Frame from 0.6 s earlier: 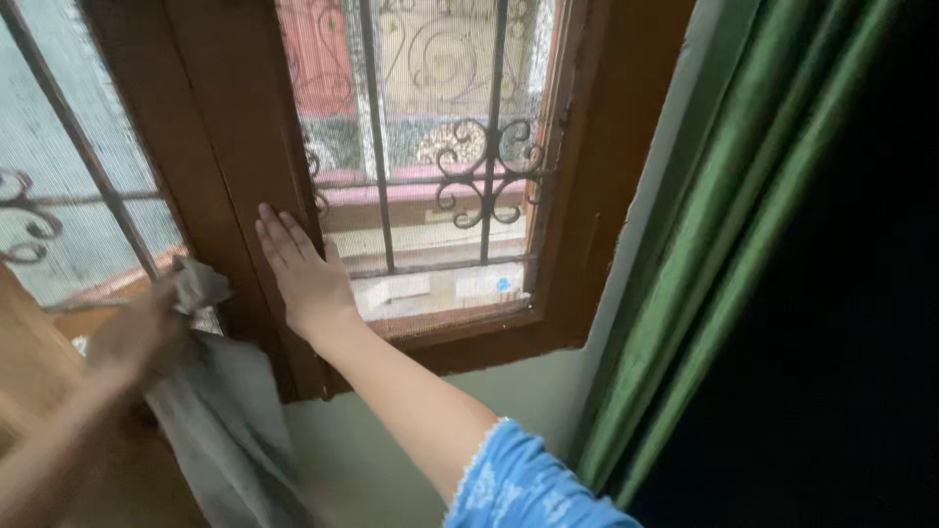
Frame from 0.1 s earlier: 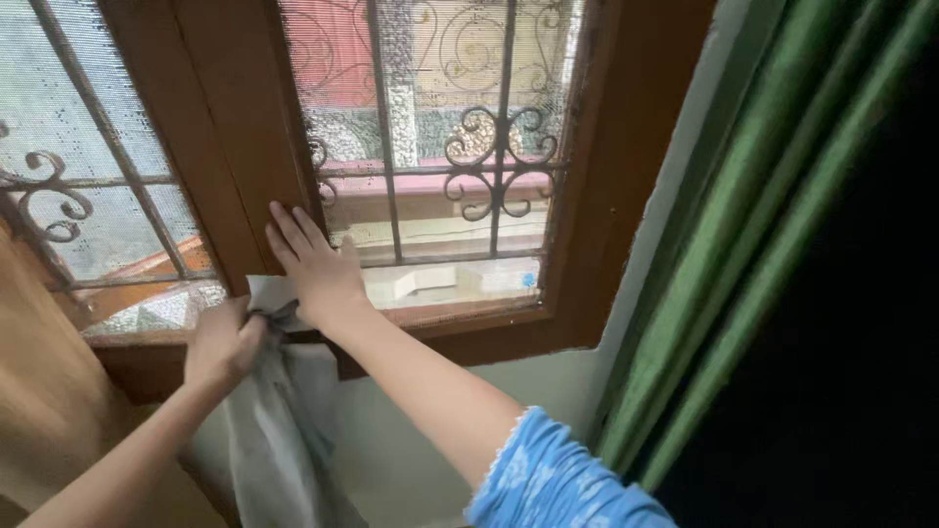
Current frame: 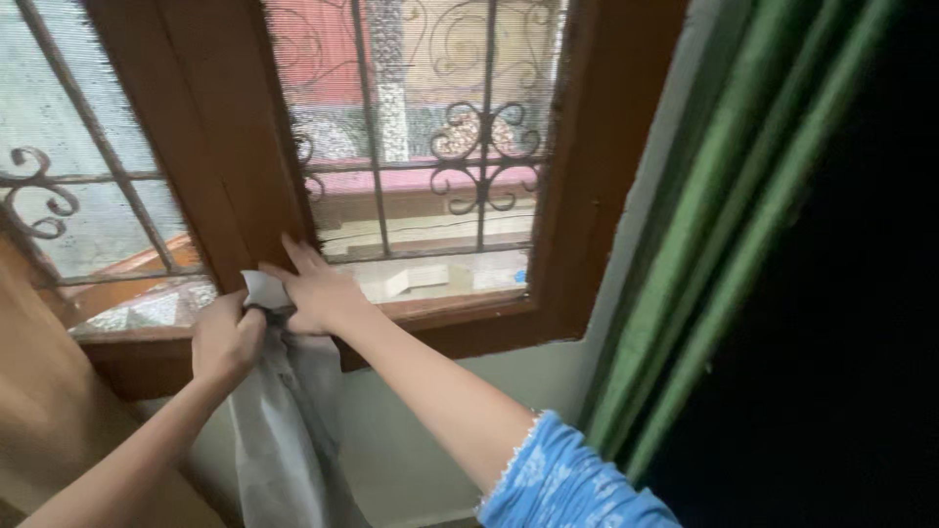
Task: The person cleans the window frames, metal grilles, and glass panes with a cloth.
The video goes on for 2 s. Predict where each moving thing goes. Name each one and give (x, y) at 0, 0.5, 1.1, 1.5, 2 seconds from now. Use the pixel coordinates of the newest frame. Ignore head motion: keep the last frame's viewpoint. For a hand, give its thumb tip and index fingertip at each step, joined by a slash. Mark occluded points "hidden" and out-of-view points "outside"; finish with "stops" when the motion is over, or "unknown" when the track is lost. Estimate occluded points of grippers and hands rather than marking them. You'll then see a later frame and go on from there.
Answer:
light gray cleaning cloth: (286, 403) (420, 504) outside outside outside
left hand: (258, 313)/(259, 306) (385, 386)/(363, 355) (474, 519)/(450, 502) outside outside
right hand: (302, 321)/(275, 257) (384, 434)/(404, 369) outside/(538, 510) (512, 505)/(501, 466) (354, 509)/(351, 478)

